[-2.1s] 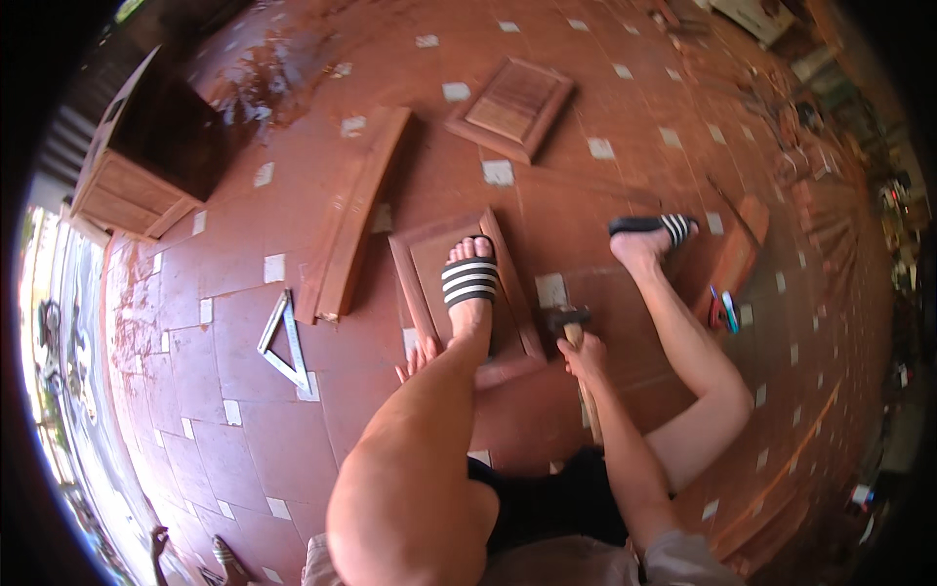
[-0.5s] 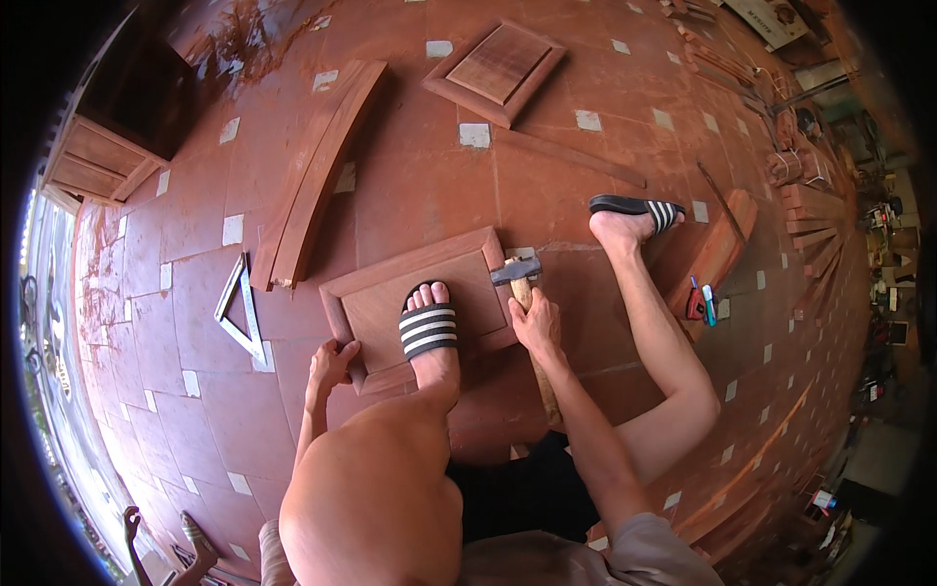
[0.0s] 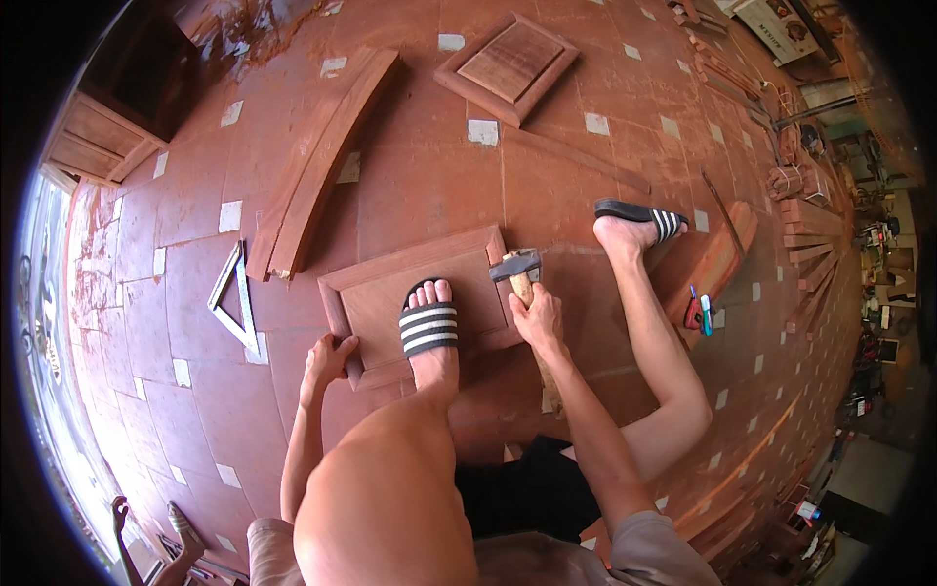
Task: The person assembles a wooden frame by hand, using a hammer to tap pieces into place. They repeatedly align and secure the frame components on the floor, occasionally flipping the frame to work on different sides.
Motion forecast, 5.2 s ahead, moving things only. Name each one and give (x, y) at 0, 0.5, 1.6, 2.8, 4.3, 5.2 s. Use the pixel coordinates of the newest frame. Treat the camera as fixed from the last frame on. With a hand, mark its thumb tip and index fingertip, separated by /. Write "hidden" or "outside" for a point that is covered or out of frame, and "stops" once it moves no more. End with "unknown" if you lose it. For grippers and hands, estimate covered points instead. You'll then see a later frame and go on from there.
hammer with wooden handle: (529, 303) (539, 200) (569, 349) (561, 358) (537, 338) (556, 306)
wooden framed door panel: (422, 305) (428, 307) (434, 301) (430, 303) (427, 295) (468, 272)
left hand: (355, 342)/(342, 349) (428, 269)/(412, 251) (405, 316)/(403, 285) (418, 327)/(415, 298) (350, 361)/(337, 352) (543, 171)/(548, 156)
right hand: (510, 293)/(528, 295) (517, 199)/(517, 193) (548, 337)/(560, 345) (544, 347)/(553, 355) (521, 318)/(526, 316) (543, 294)/(559, 295)

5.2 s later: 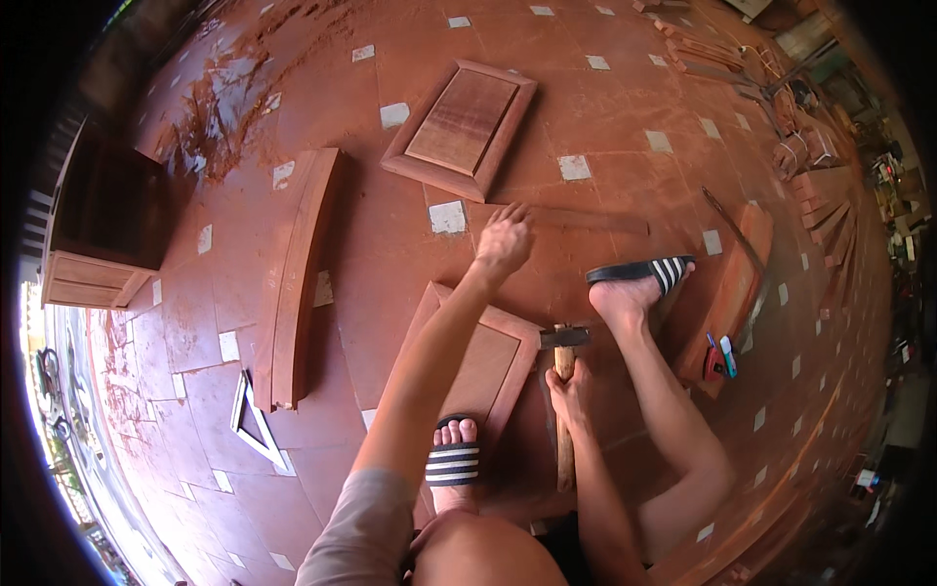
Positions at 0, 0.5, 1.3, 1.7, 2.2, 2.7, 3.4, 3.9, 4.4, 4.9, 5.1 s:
hammer with wooden handle: (564, 379) (632, 326) (659, 82) (636, 91) (651, 85) (649, 98) (661, 105) (625, 339) (559, 326) (562, 357) (562, 413)
wooden framed door panel: (461, 374) (461, 374) (461, 374) (461, 374) (461, 374) (461, 374) (461, 374) (461, 374) (461, 374) (449, 379) (434, 401)
thin flat wooden strip: (568, 218) (543, 219) (549, 204) (542, 201) (545, 204) (573, 215) (575, 216) (529, 187) stops
left hand: (524, 238)/(526, 218) (542, 235)/(538, 248) (532, 247)/(527, 267) (529, 243)/(525, 264) (531, 243)/(527, 265) (558, 257)/(554, 278) (558, 257)/(550, 278) (510, 173)/(485, 160) (386, 453)/(364, 444) (370, 404)/(341, 388) (353, 389)/(327, 375)
right hand: (548, 369)/(566, 365) (616, 322)/(624, 318) (663, 93)/(664, 78) (658, 99)/(659, 95) (659, 96)/(661, 86) (665, 108)/(669, 102) (664, 119)/(666, 106) (603, 336)/(611, 335) (535, 333)/(544, 304) (540, 367)/(556, 356) (537, 412)/(548, 406)

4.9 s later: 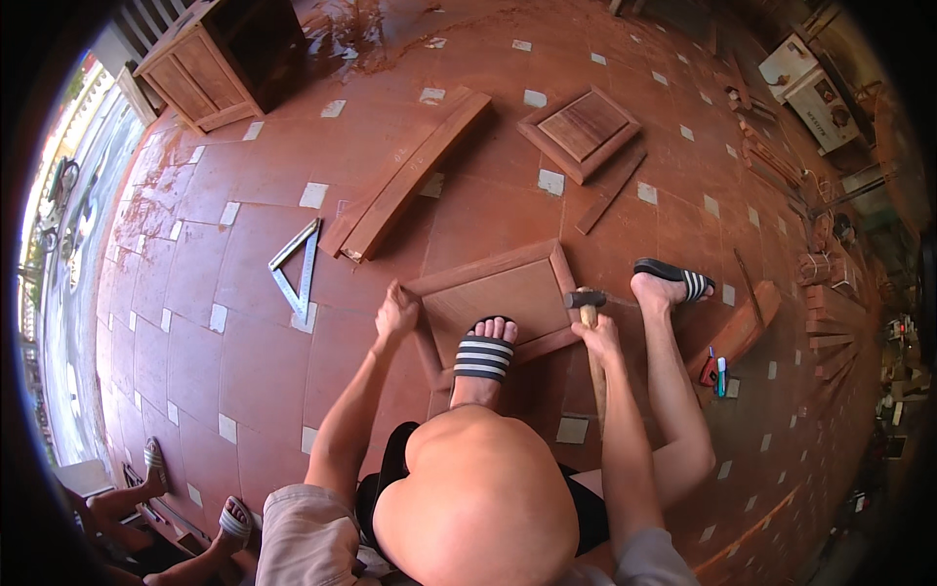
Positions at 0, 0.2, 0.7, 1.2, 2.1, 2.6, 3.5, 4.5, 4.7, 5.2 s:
hammer with wooden handle: (591, 328) (580, 369) (499, 243) (489, 238) (561, 314) (572, 328) (529, 238) (496, 237) (530, 246) (560, 418)
wooden framed door panel: (493, 311) (476, 321) (478, 318) (475, 318) (489, 323) (472, 337) stops
left hand: (414, 304)/(392, 282) (410, 281)/(391, 261) (406, 311)/(392, 312) (406, 311)/(393, 314) (419, 295)/(406, 296) (462, 274)/(451, 257) (468, 278)/(452, 261) (479, 335)/(471, 301) (478, 333)/(470, 300) (464, 302)/(462, 273)
right hand: (572, 328)/(586, 327) (561, 359)/(569, 361) (495, 247)/(501, 242) (484, 240)/(487, 234) (543, 319)/(561, 312) (549, 322)/(562, 321) (515, 234)/(512, 235) (484, 236)/(480, 237) (516, 244)/(516, 242) (554, 389)/(557, 396)

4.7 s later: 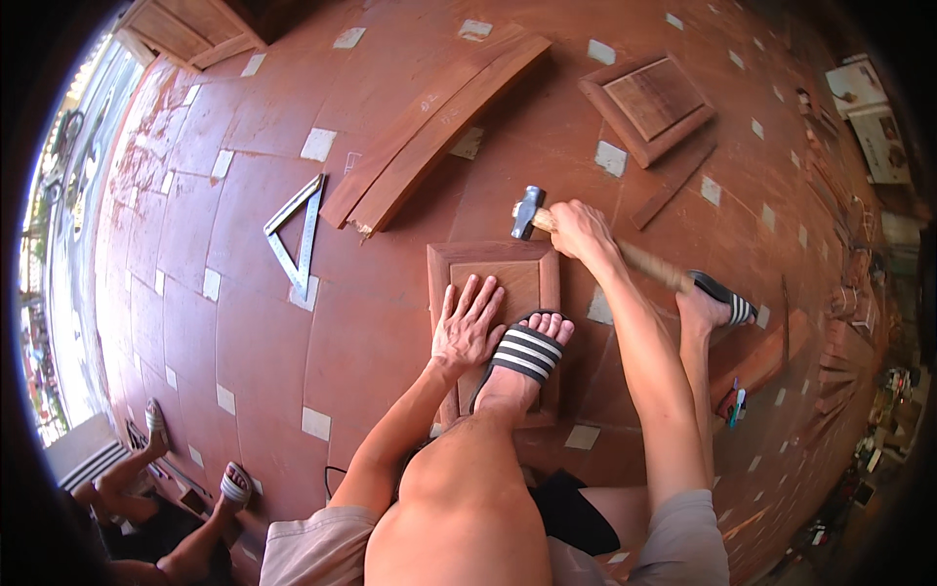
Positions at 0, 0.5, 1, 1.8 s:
hammer with wooden handle: (577, 234) (574, 422) (568, 371) (588, 350)
wooden framed door panel: (495, 331) (497, 326) (470, 296) (463, 311)
left hand: (503, 328)/(498, 289) (491, 290)/(493, 256) (412, 262)/(408, 235) (446, 274)/(440, 238)
right hand: (561, 229)/(561, 226) (574, 393)/(574, 396) (568, 342)/(569, 342) (577, 329)/(584, 335)

